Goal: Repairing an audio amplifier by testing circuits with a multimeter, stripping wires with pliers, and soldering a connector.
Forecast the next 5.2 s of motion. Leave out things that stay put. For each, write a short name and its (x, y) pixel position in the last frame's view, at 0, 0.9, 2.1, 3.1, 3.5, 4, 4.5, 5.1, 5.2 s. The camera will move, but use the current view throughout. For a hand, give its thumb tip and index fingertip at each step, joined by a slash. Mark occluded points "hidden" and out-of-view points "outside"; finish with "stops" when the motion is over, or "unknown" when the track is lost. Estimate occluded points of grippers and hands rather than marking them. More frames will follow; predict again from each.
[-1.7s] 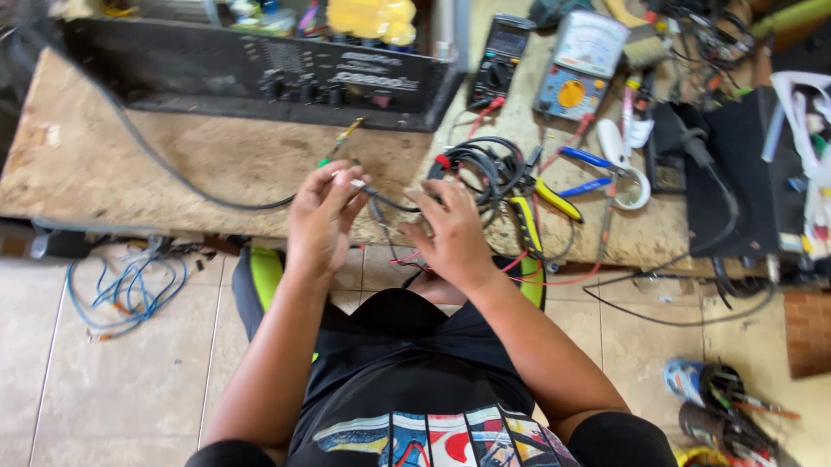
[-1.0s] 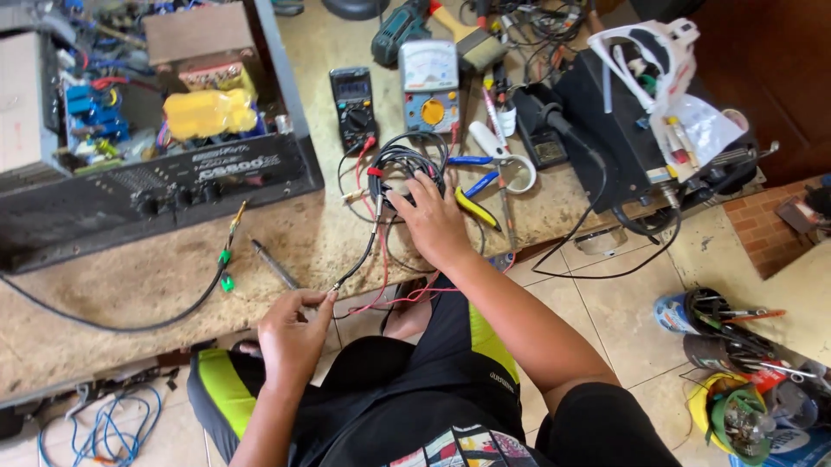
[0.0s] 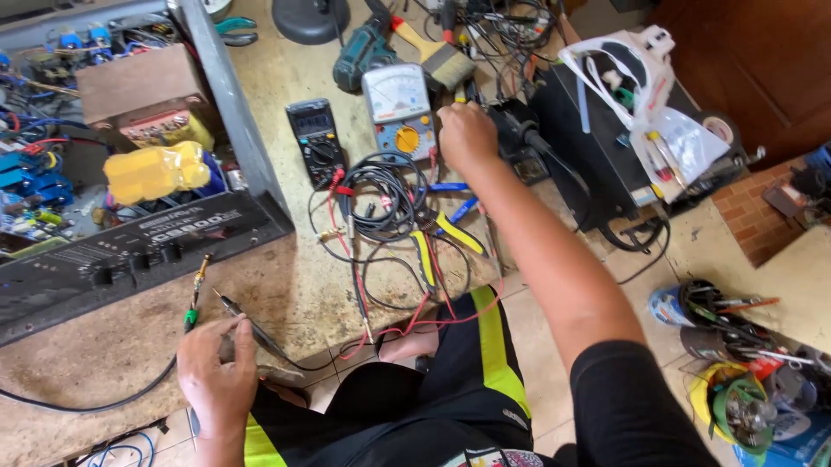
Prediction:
coiled black audio cable with metal jack plug: (357, 266) (343, 269) (336, 262) (336, 262) (333, 260) (329, 258) (338, 263) (346, 255) (346, 255)
flat metal cutter blade: hidden hidden hidden (341, 296) (335, 299) (315, 293) (318, 292) (293, 307) (293, 307)
left hand: (246, 325)/(239, 322) (324, 335)/(323, 334) (288, 328)/(286, 327) (280, 322)/(276, 317) (277, 318)/(272, 316) (271, 316)/(265, 312) (282, 319)/(274, 317) stops
right hand: (452, 122)/(445, 123) (454, 104)/(453, 105) (467, 95)/(470, 100) (358, 300)/(348, 282) (346, 307)/(335, 294) (328, 302)/(320, 287) (314, 280)/(309, 240) (290, 303)/(284, 302) (291, 301)/(285, 303)

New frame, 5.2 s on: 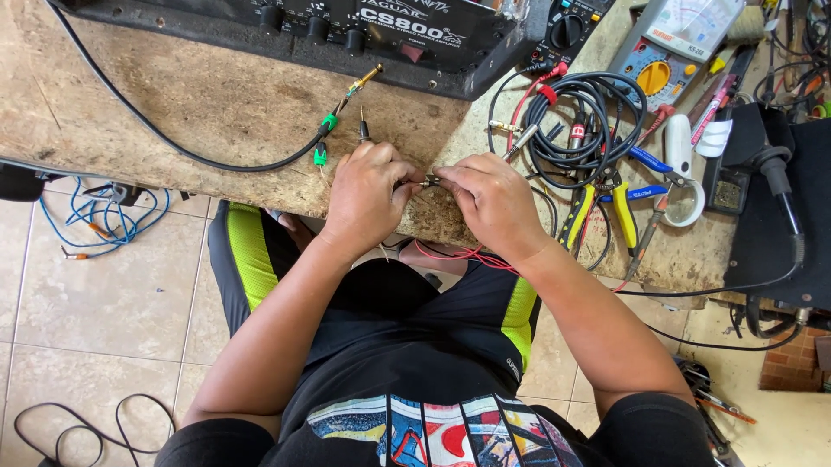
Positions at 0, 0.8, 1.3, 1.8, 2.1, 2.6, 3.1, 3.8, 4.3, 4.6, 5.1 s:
coiled black audio cable with metal jack plug: (501, 161) (502, 162) (503, 162) (506, 159) (508, 158) (507, 160) (501, 166) (523, 154) (519, 161) (512, 158) (522, 158)
flat metal cutter blade: (448, 185) (444, 187) (450, 188) hidden hidden hidden (485, 206) hidden hidden hidden (505, 200)
small black insulating sleeve: hidden hidden hidden (439, 184) (440, 184) (441, 185) (440, 184) (459, 159) (460, 170) (458, 168) (466, 148)
left hand: (418, 189)/(415, 183) (417, 188)/(414, 182) (419, 187)/(414, 185) (422, 187)/(414, 185) (421, 187)/(415, 185) (422, 187)/(414, 185) (422, 187)/(414, 175) (439, 157)/(438, 144) (443, 142)/(449, 140) (441, 147)/(445, 143) (485, 176)/(491, 169)
right hand: (451, 178)/(441, 175) (457, 183)/(440, 186) (469, 187)/(453, 185) (475, 187)/(459, 185) (476, 185)/(460, 185) (484, 186)/(467, 186) (492, 204)/(483, 200) (458, 164)/(454, 159) (470, 162)/(470, 174) (466, 160)/(466, 169) (469, 159)/(464, 177)

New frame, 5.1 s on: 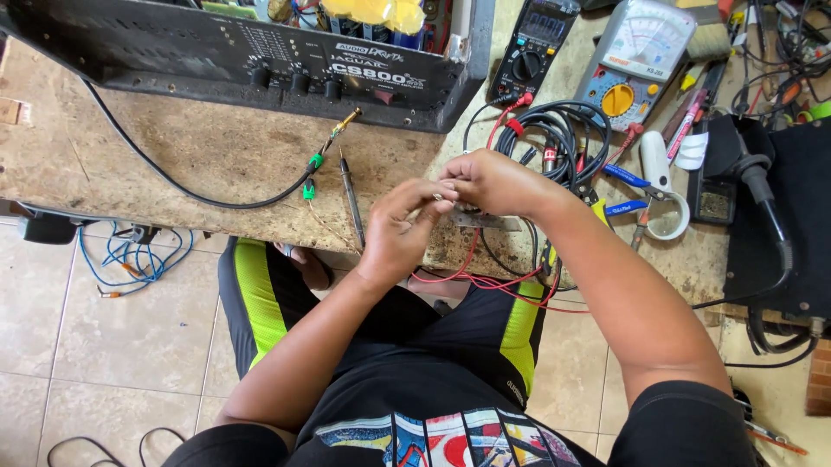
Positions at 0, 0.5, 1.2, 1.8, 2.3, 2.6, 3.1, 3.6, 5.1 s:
coiled black audio cable with metal jack plug: (488, 182) (490, 187) (489, 192) (474, 188) (471, 196) (473, 197) (470, 188) stops
blue-handled cutting pliers: (618, 189) (618, 189) (618, 189) (618, 189) (633, 179) (704, 170) (593, 201) (490, 205) (456, 209)
small black insulating sleeve: (444, 176) (452, 158) stops
left hand: (452, 200)/(455, 193) (412, 186)/(412, 193) (433, 223)/(424, 210) (409, 210)/(407, 203) (412, 218)/(407, 212) (414, 215)/(408, 208) (408, 219)/(408, 206) (410, 222)/(406, 211) (398, 210)/(401, 205)
right hand: (443, 186)/(440, 202) (443, 210)/(440, 200) (448, 214)/(447, 207) (619, 219)/(628, 221) (629, 195)/(634, 204) (715, 186)/(729, 174) (571, 216)/(598, 165) (484, 227)/(496, 211) (442, 226)/(471, 222)

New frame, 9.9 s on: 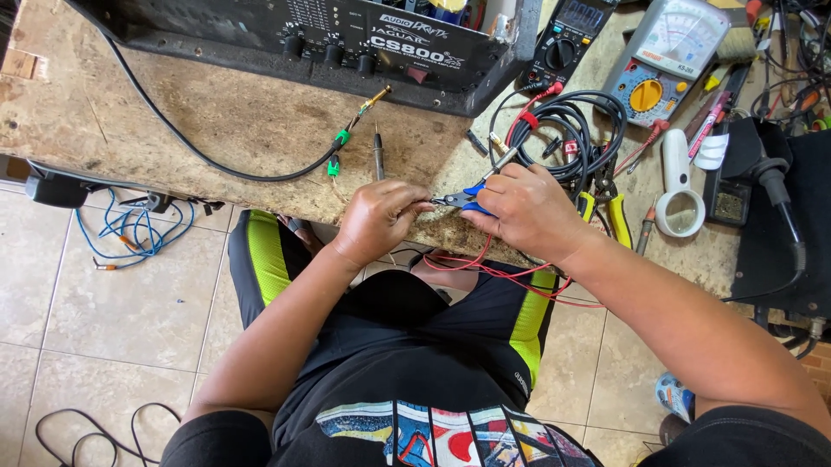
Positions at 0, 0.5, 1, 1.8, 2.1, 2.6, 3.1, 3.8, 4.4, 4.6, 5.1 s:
coiled black audio cable with metal jack plug: (491, 171) (495, 170) (495, 172) (491, 174) (491, 173) (492, 174) (484, 175) (479, 183) stops
flat metal cutter blade: hidden hidden hidden hidden hidden hidden (498, 209) (496, 202) (497, 212) (491, 212) (429, 205)
blue-handled cutting pliers: (473, 198) (474, 194) (480, 194) (472, 200) (473, 201) (477, 201) (527, 194) (615, 207) stops
left hand: (430, 203)/(433, 200) (432, 198)/(430, 192) (432, 201)/(430, 195) (432, 204)/(431, 199) (433, 206)/(432, 201) (432, 207)/(433, 202) (419, 194)/(428, 183) (410, 195)/(411, 189) (416, 198)/(409, 197) stops
right hand: (465, 212)/(488, 205) (469, 211)/(491, 203) (471, 211)/(495, 203) (465, 215)/(489, 208) (469, 211)/(490, 213) (469, 209)/(484, 214) (514, 214)/(532, 211) (493, 211)/(500, 205) (486, 220)/(490, 207) (482, 215)/(484, 211) (432, 207)/(430, 204)

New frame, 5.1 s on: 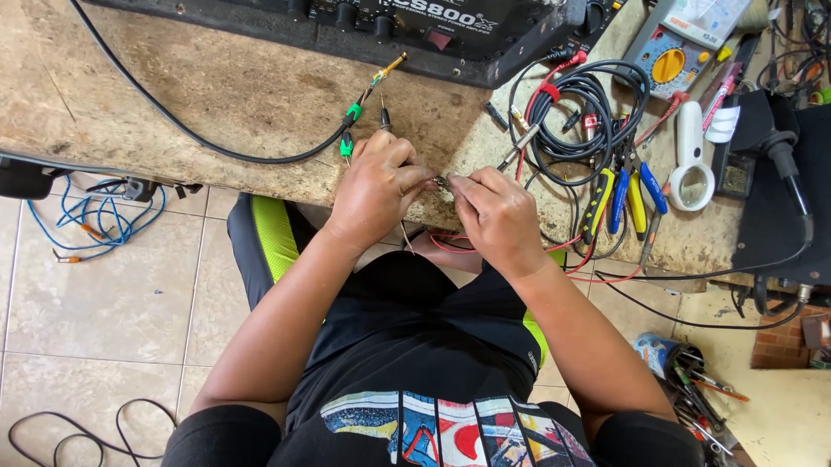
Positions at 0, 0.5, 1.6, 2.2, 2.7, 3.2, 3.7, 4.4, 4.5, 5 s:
coiled black audio cable with metal jack plug: (503, 165) (503, 164) (502, 168) (505, 162) (501, 163) (503, 164) (511, 169) (527, 163) (536, 159) (552, 161)
flat metal cutter blade: (453, 187) (448, 186) (500, 153) hidden hidden (506, 179) (506, 185) (673, 183) stops
left hand: (438, 183)/(428, 180) (437, 185)/(426, 179) (438, 183)/(430, 177) (437, 183)/(431, 183) (438, 182)/(428, 182) (437, 183)/(433, 179) (442, 184)/(434, 182) (462, 180)/(461, 165) (465, 172)/(464, 162) (489, 179)/(493, 169)
right hand: (456, 189)/(452, 186) (452, 188)/(450, 187) (504, 160)/(501, 143) (453, 185)/(453, 185) (465, 191)/(463, 187) (556, 174)/(552, 174) (505, 199)/(516, 192) (523, 192)/(522, 171) (488, 195)/(495, 170) (508, 186)/(509, 181)

